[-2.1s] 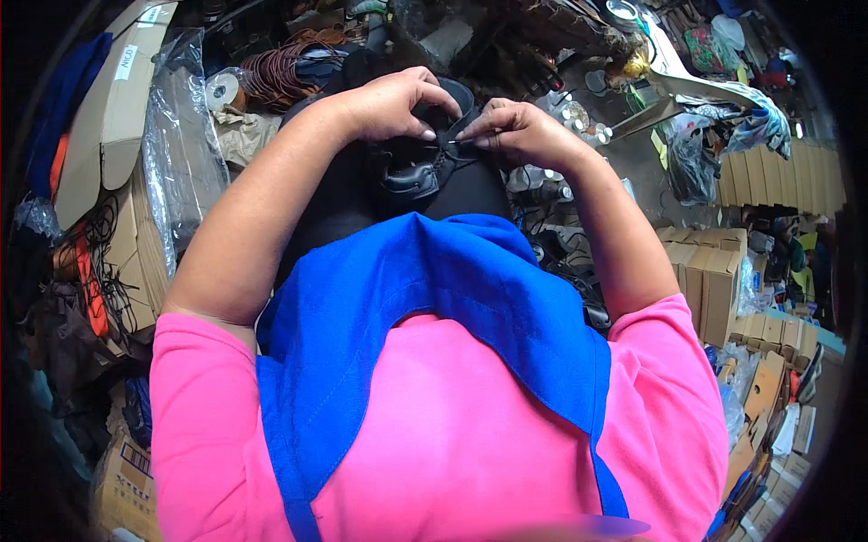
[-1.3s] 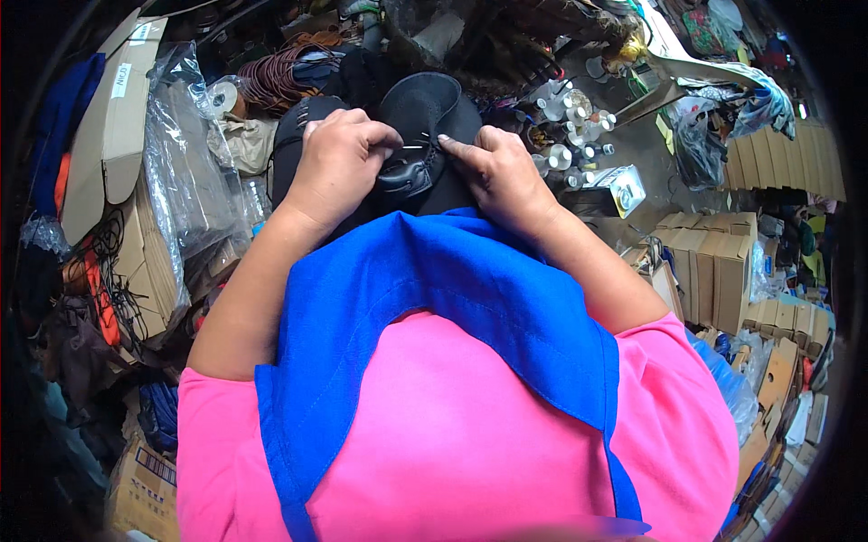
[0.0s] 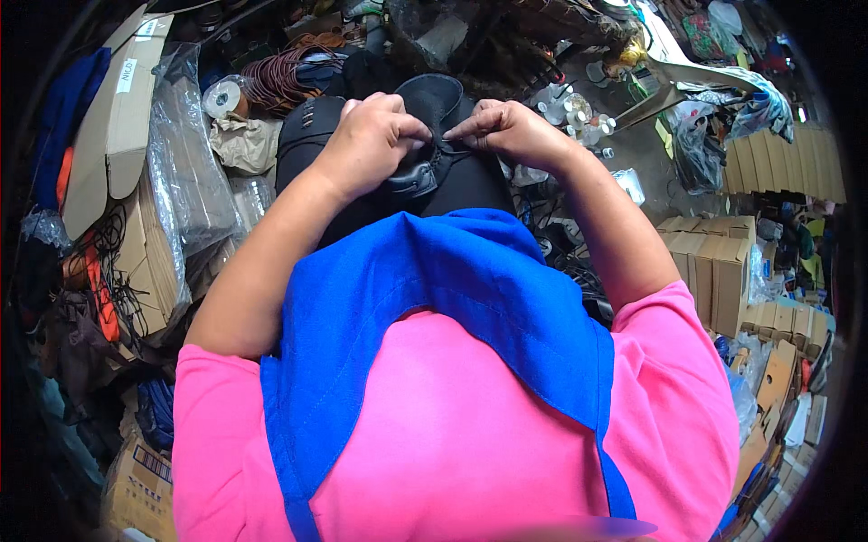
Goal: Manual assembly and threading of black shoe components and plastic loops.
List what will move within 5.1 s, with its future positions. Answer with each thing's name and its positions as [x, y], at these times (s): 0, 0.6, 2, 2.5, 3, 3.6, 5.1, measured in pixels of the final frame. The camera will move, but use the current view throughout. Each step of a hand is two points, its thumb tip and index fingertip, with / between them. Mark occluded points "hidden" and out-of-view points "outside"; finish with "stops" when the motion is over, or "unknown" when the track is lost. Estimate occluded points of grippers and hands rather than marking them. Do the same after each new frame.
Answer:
metal sewing needle: [442, 140] [430, 146] [304, 135] hidden hidden hidden hidden
metal sewing needle: [430, 141] [443, 144] [513, 129] [499, 139] [480, 136] [455, 133] [425, 136]
black thread: [458, 153] [454, 155] [402, 134] [394, 131] [404, 134] [472, 150] [448, 149]
left hand: [410, 143]/[425, 131] [421, 148]/[419, 136] [303, 138]/[306, 134] [272, 152]/[273, 137] [39, 201]/[37, 177] [435, 136]/[434, 116] [407, 133]/[411, 94]
right hand: [467, 148]/[447, 138] [447, 146]/[448, 138] [521, 133]/[524, 128] [508, 145]/[503, 131] [641, 216]/[636, 209] [472, 132]/[467, 123] [451, 135]/[460, 128]

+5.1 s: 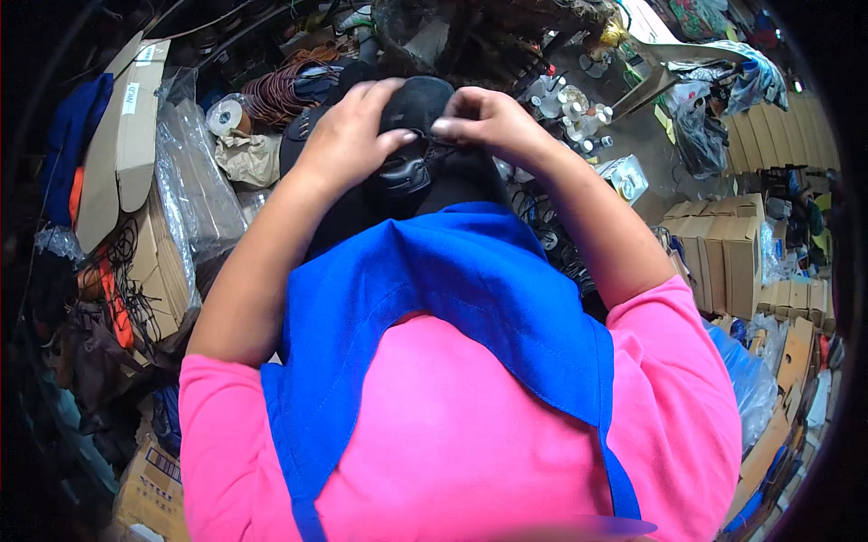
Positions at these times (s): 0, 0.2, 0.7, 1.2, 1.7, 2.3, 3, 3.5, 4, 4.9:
black leather shoe: [411, 138] [413, 139] [413, 139] [413, 139] [429, 134] [424, 134] [419, 137] [417, 135] [418, 139] [412, 134]
metal sewing needle: hidden hidden hidden hidden hidden hidden [451, 130] [446, 129] [447, 129] [427, 131]
black thread: [442, 146] [401, 143] [442, 138] [416, 140] [450, 136] [333, 128] [456, 141] [456, 141] [457, 142] hidden
left hand: [400, 134]/[401, 96] [338, 166]/[334, 155] [322, 44]/[335, 73] [271, 95]/[278, 97] [423, 184]/[415, 153] [437, 126]/[438, 95] [425, 116]/[429, 93] [424, 125]/[442, 112] [423, 132]/[445, 110] [382, 147]/[395, 132]
right hand: [443, 133]/[453, 125] [458, 154]/[465, 139] [496, 118]/[485, 117] [567, 169]/[564, 137] [445, 112]/[463, 93] [446, 143]/[458, 136] [482, 138]/[461, 127] [472, 137]/[454, 126] [466, 133]/[451, 127] [463, 168]/[441, 138]

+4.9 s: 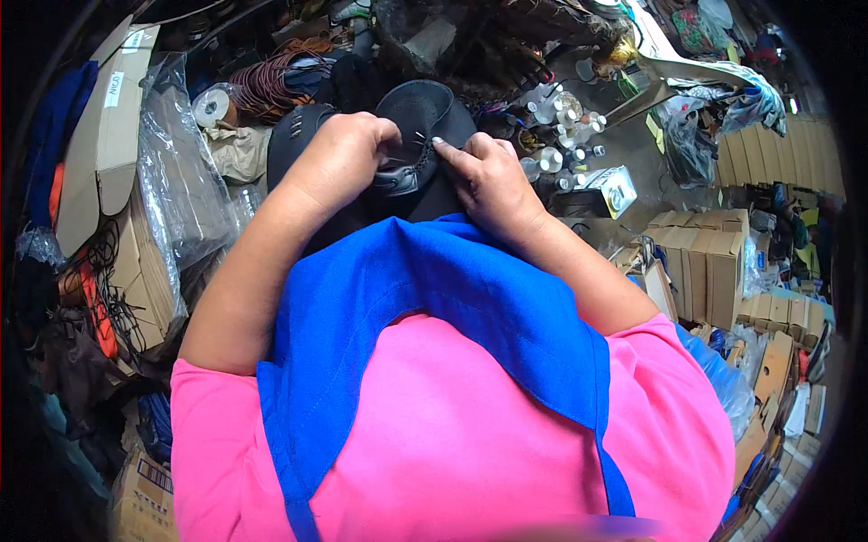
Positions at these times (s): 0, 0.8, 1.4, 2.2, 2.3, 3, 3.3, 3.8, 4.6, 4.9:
metal sewing needle: hidden [402, 147] [419, 142] [422, 140] [422, 140] [442, 138] [441, 139] [458, 133] [519, 132] [505, 132]
black thread: hidden [430, 151] [443, 153] [445, 152] [445, 152] [438, 151] [440, 151] [453, 155] [419, 136] [469, 143]
left hand: [378, 152]/[392, 137] [383, 157]/[382, 145] [387, 148]/[404, 134] [396, 146]/[409, 134] [402, 147]/[411, 136] [413, 152]/[412, 141] [403, 143]/[401, 133] [402, 142]/[410, 133] [267, 147]/[273, 141] [403, 78]/[417, 114]
right hand: [460, 178]/[439, 147] [460, 172]/[446, 148] [470, 151]/[445, 141] [464, 144]/[445, 138] [464, 145]/[443, 138] [445, 147]/[441, 136] [444, 141]/[452, 138] [482, 155]/[484, 151] [525, 138]/[526, 132] [500, 31]/[470, 49]

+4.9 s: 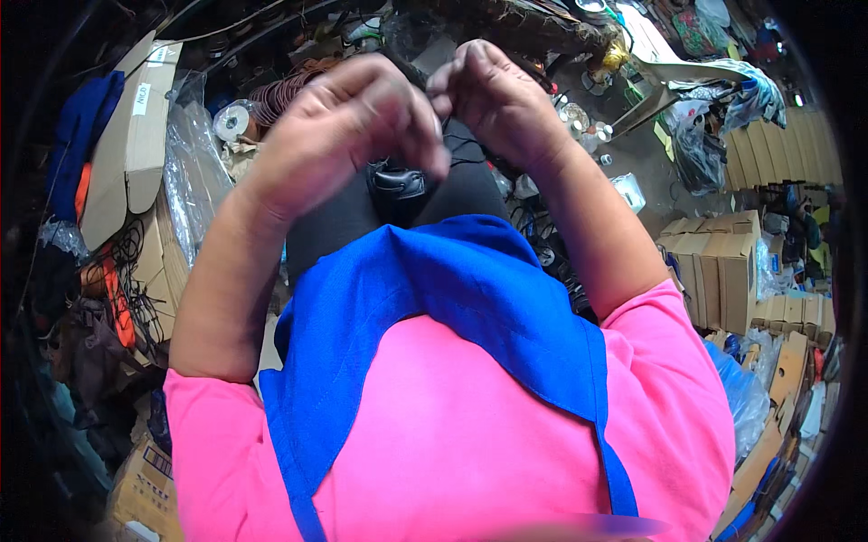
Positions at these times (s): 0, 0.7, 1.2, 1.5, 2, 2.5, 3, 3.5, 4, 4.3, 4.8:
black leather shoe: [401, 176] [401, 176] [423, 151] [420, 151] [422, 153] [411, 159] [419, 148] [411, 148] [411, 148] [411, 148] [426, 148]
metal sewing needle: [505, 141] [475, 141] [450, 142] [445, 149] [437, 153] [428, 153] [419, 154] [405, 166] [390, 180] [381, 189] hidden
black thread: [460, 146] [406, 149] [465, 158] [462, 158] [457, 159] [451, 159] [445, 160] [427, 150] [427, 154] [439, 153] [443, 154]
left hand: [389, 89]/[406, 119] [82, 179]/[79, 154] [429, 142]/[429, 121] [432, 147]/[429, 141] [423, 156]/[440, 147] [417, 154]/[435, 128] [414, 159]/[409, 144] [303, 75]/[331, 81] [272, 110]/[279, 117] [384, 188]/[377, 150] [417, 195]/[421, 168]
right hand: [482, 44]/[458, 63] [634, 214]/[630, 205] [467, 141]/[460, 136] [460, 148]/[454, 142] [464, 165]/[450, 153] [455, 151]/[443, 147] [453, 166]/[459, 155] [535, 88]/[506, 92] [544, 186]/[538, 168] [512, 141]/[506, 106] [436, 135]/[458, 112]

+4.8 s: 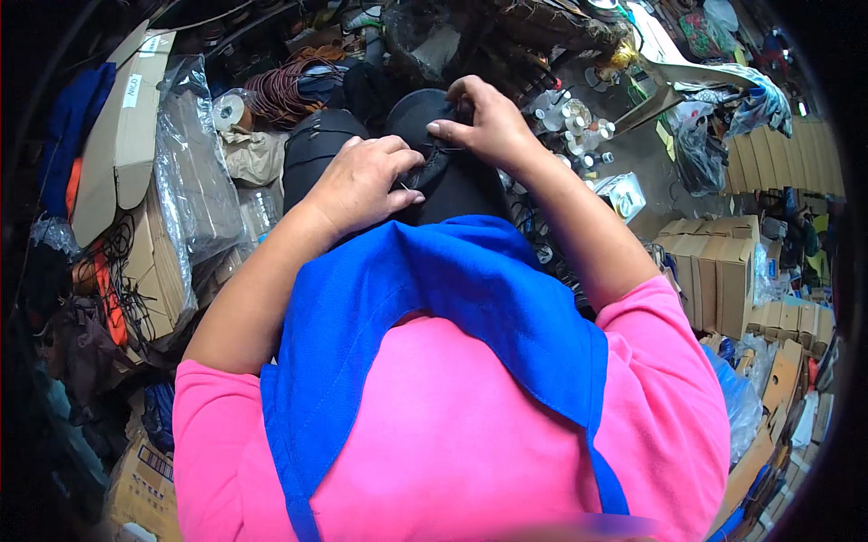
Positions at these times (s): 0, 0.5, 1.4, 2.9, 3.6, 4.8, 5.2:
metal sewing needle: hidden hidden [451, 140] [445, 140] [426, 143] stops
metal sewing needle: hidden hidden hidden hidden [421, 101] [418, 133] [408, 150]
left hand: [412, 192]/[416, 164] [446, 133]/[445, 95] [422, 134]/[446, 120] [425, 137]/[447, 117] [396, 113]/[417, 96] [387, 146]/[400, 138] [383, 160]/[393, 149]
right hand: [432, 129]/[456, 106] [469, 168]/[484, 170] [477, 149]/[463, 139] [471, 147]/[453, 136] [455, 152]/[450, 140] [467, 161]/[448, 142] [470, 173]/[447, 149]

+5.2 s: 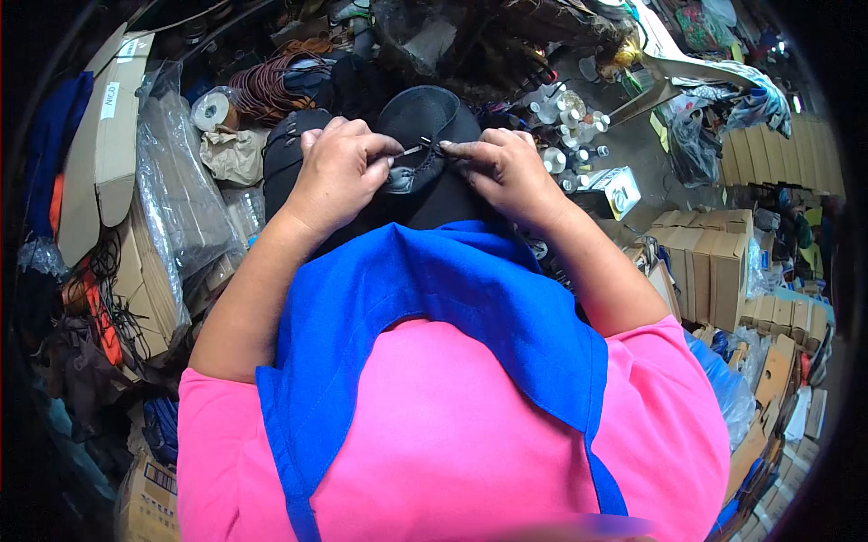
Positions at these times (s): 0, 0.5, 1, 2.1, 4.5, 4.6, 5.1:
metal sewing needle: [430, 144] [438, 144] [439, 142] [410, 143] hidden hidden hidden
metal sewing needle: [408, 152] [422, 142] [424, 142] [450, 137] hidden hidden [448, 135]
black thread: [446, 157] [450, 156] [450, 154] [458, 160] [372, 131] [403, 139] [464, 152]
left hand: [382, 162]/[392, 151] [389, 146]/[404, 141] [392, 147]/[407, 139] [398, 149]/[392, 145] unknown
right hand: [472, 175]/[448, 150] [472, 159]/[450, 144] [470, 145]/[448, 139] [459, 140]/[466, 135] [646, 211]/[646, 204] [620, 210]/[618, 202] [467, 136]/[461, 127]

